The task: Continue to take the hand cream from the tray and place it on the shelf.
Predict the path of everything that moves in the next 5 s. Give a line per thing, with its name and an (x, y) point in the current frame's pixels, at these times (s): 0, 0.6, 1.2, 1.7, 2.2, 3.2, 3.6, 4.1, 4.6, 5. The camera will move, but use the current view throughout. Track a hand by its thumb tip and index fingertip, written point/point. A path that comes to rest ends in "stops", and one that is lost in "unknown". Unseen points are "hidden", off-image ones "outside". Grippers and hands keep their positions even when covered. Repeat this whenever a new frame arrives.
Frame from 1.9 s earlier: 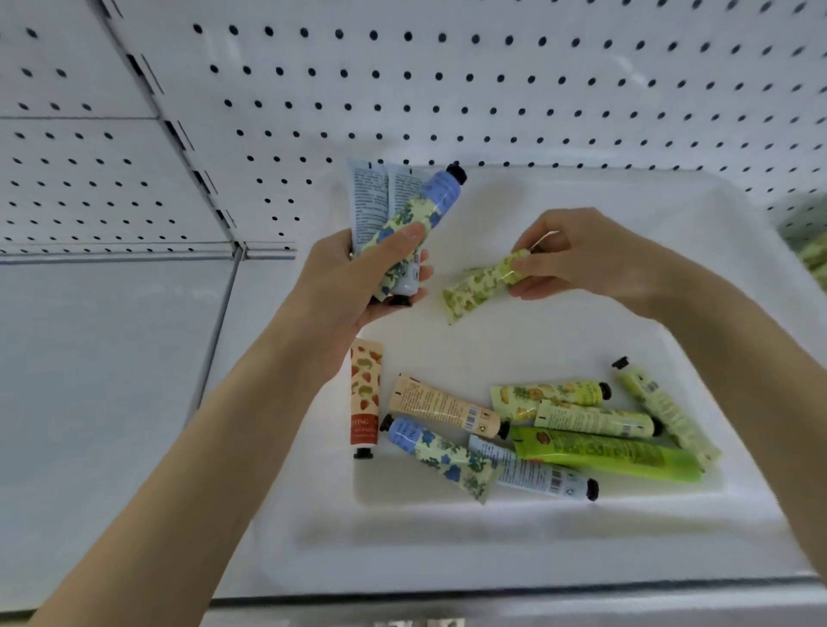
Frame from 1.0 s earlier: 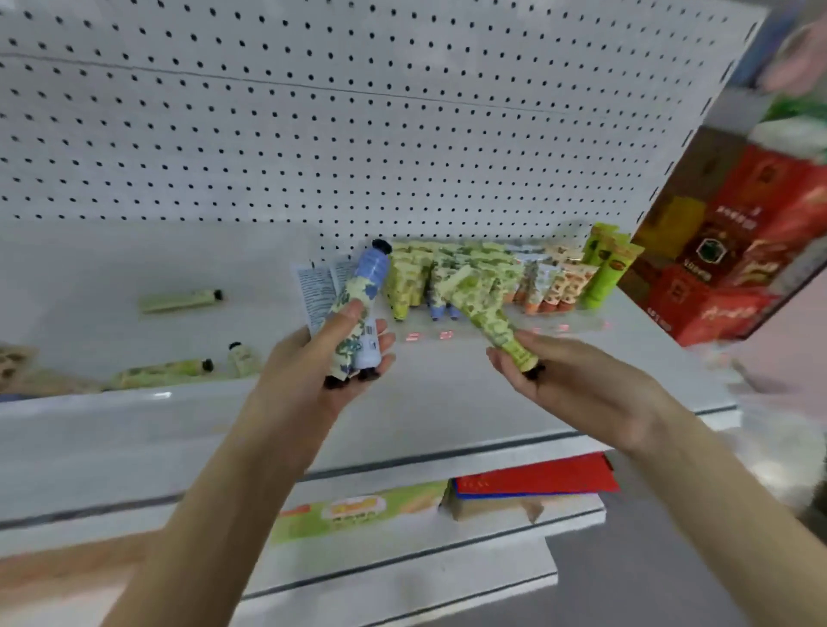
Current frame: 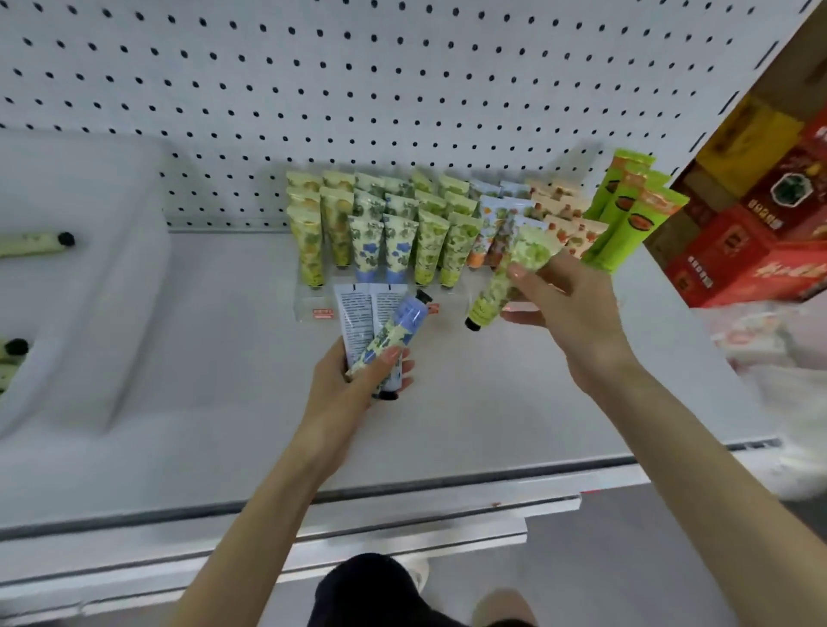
green fruit-print hand cream tube: (512, 275) (466, 270) (461, 269) stops
blueberry-print hand cream tube: (390, 336) (394, 335) (395, 337) (391, 334) (397, 343) (412, 249) (368, 256) (365, 271) stops
pale blue orange-print hand cream tube: (389, 334) (392, 332) (392, 333) (388, 331) (363, 351) (287, 354) (288, 350) (293, 342) stops
pale blue orange-print hand cream tube: (358, 330) (358, 328) (359, 328) (355, 328) (330, 352) (252, 363) (252, 357) (257, 348) stops
left hand: (395, 349)/(390, 325) (397, 352)/(390, 325) (399, 353)/(391, 324) (398, 350)/(387, 324) (374, 376)/(366, 341) (299, 381)/(295, 340) (300, 371)/(297, 338) stops
right hand: (511, 264)/(519, 287) (460, 262)/(494, 271) (454, 271)/(480, 272) (474, 271)/(482, 263) (421, 321)/(424, 319) (400, 232)/(407, 221) (366, 241)/(374, 223) (358, 257)/(371, 249) (362, 264)/(373, 241) (361, 264)/(376, 250)

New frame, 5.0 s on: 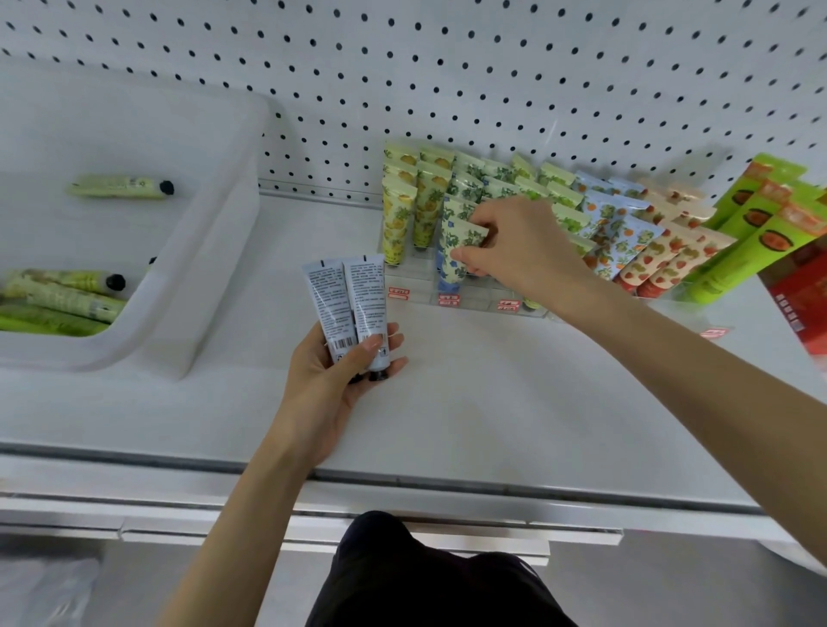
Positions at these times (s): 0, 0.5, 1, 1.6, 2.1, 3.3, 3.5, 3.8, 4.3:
pale blue orange-print hand cream tube: (370, 313) (370, 313) (438, 330) (655, 354) (703, 356) (604, 247) (601, 248) stops
pale blue orange-print hand cream tube: (333, 314) (334, 314) (400, 328) (590, 343) (638, 347) (521, 354) stops
left hand: (380, 341)/(374, 308) (376, 341)/(375, 307) (444, 364)/(440, 327) (624, 376)/(635, 362) (694, 407)/(679, 373) (540, 357)/(535, 347) stops
right hand: (451, 246)/(467, 234) (450, 248)/(479, 244) (490, 276)/(493, 268) (693, 321)/(658, 318) (733, 330)/(724, 324) (611, 213)/(616, 220) (606, 218)/(612, 222) stops

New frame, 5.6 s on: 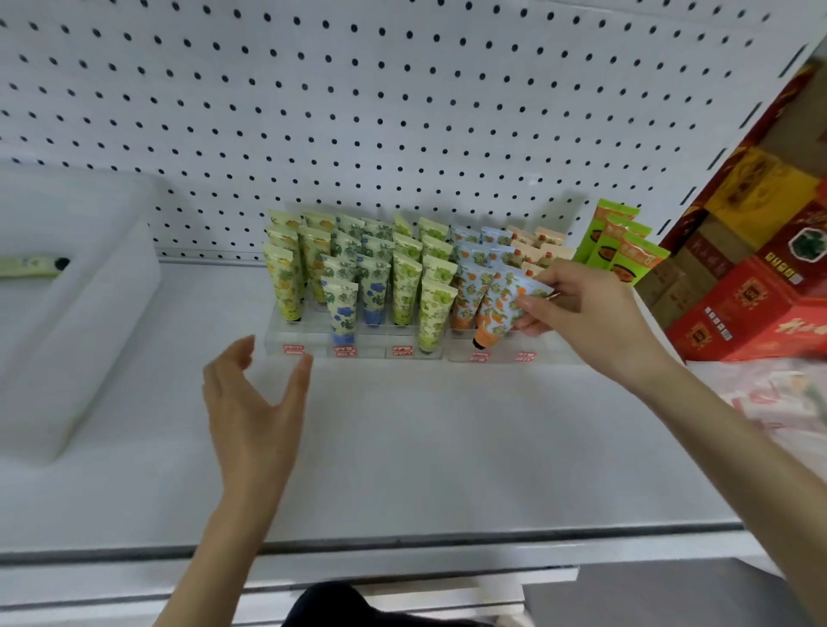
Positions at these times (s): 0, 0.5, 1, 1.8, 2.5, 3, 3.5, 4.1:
pale blue orange-print hand cream tube: (507, 308) (475, 316) (471, 314) (472, 315) (471, 315) (471, 315) (471, 315) hidden
left hand: (301, 357)/(249, 340) (317, 353)/(263, 324) (317, 358)/(266, 328) (318, 357)/(265, 327) (308, 363)/(256, 320) (24, 458)/(9, 326) outside outside
right hand: (520, 300)/(524, 297) (479, 304)/(487, 299) (469, 315)/(483, 304) (472, 322)/(490, 313) (479, 366)/(511, 319) (151, 480)/(274, 332) outside outside

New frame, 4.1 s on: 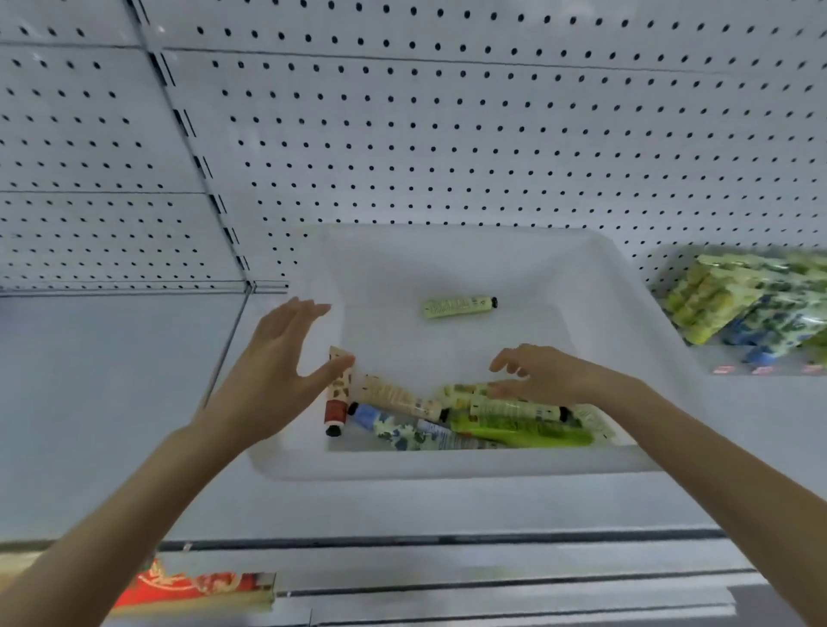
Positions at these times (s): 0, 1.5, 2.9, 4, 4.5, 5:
yellow pineapple-print hand cream tube: (519, 412) (428, 371) (425, 358) (364, 300) stops
yellow pineapple-print hand cream tube: (476, 393) (476, 393) (466, 341) (388, 282) stops
yellow pineapple-print hand cream tube: (459, 306) (459, 306) (459, 306) (463, 320) (446, 263) (410, 298)
left hand: (350, 357)/(328, 301) (435, 363)/(436, 368) (458, 363)/(466, 344) (397, 285)/(400, 273) (389, 270)/(397, 271) (395, 267)/(398, 274)
right hand: (484, 390)/(488, 369) (502, 404)/(503, 393) (468, 338)/(452, 337) (465, 325)/(471, 315) (454, 256)/(430, 271) (426, 290)/(404, 308)

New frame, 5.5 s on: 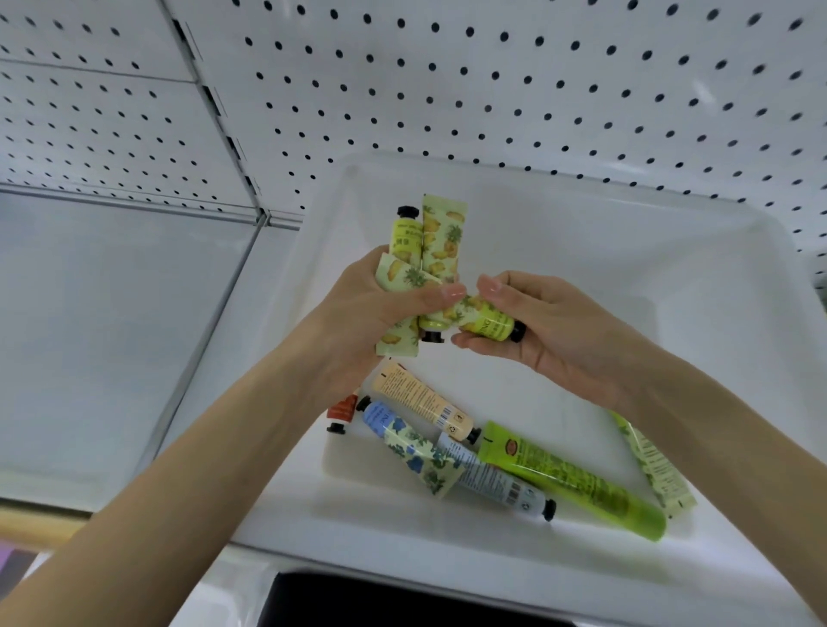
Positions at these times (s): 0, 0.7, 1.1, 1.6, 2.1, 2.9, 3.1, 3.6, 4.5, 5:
yellow pineapple-print hand cream tube: (403, 281) (362, 259) (355, 249) (378, 264) outside outside outside outside outside outside
yellow pineapple-print hand cream tube: (441, 265) (390, 241) (381, 232) (412, 240) outside outside outside outside outside outside
yellow pineapple-print hand cream tube: (448, 303) (419, 252) (416, 240) (440, 251) outside outside outside outside outside outside
peach strawberry-print hand cream tube: (425, 401) (425, 401) (424, 405) (537, 369) outside outside outside outside outside outside
left hand: (464, 290)/(449, 262) (412, 237)/(409, 237) (411, 225)/(404, 225) (427, 229)/(435, 232) outside outside outside outside outside outside
right hand: (485, 281)/(465, 300) (413, 391)/(423, 384) (409, 402)/(419, 404) (538, 353)/(514, 344) outside outside outside outside outside outside

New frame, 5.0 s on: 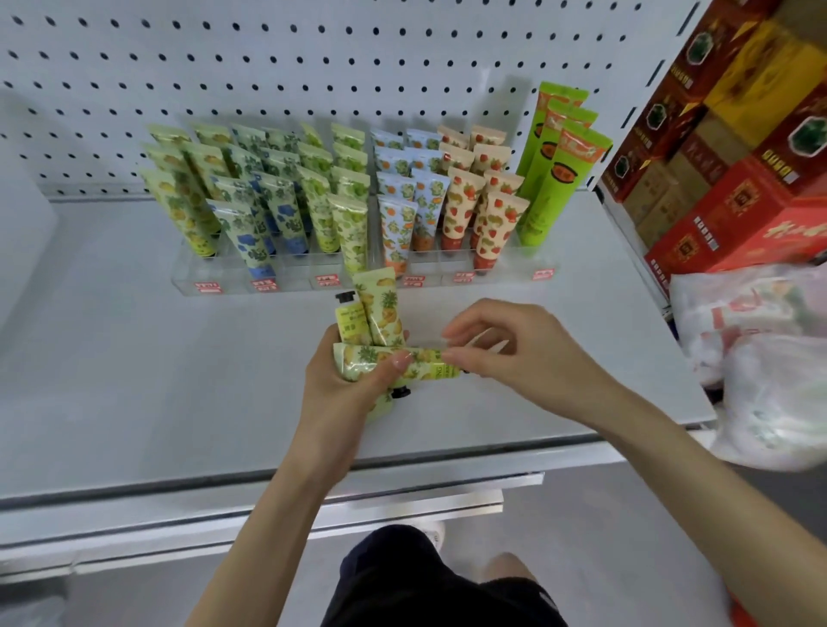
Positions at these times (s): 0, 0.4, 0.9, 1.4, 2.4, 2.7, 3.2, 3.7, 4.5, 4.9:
yellow pineapple-print hand cream tube: (360, 352) (310, 472) outside outside (84, 333) hidden hidden hidden (82, 334) (83, 334)
yellow pineapple-print hand cream tube: (385, 326) (339, 434) outside (10, 398) (111, 312) hidden hidden hidden (111, 311) (111, 311)
yellow pineapple-print hand cream tube: (401, 363) (372, 473) (286, 517) (123, 322) (174, 342) hidden hidden hidden (197, 213) (203, 211)
left hand: (409, 356)/(385, 330) (367, 479)/(355, 423) outside/(154, 590) (5, 428)/(36, 381) (109, 338)/(113, 309) unknown
right hand: (442, 354)/(444, 340) (409, 482)/(403, 474) (314, 570)/(289, 552) (93, 338)/(115, 346) (182, 333)/(196, 329) unknown

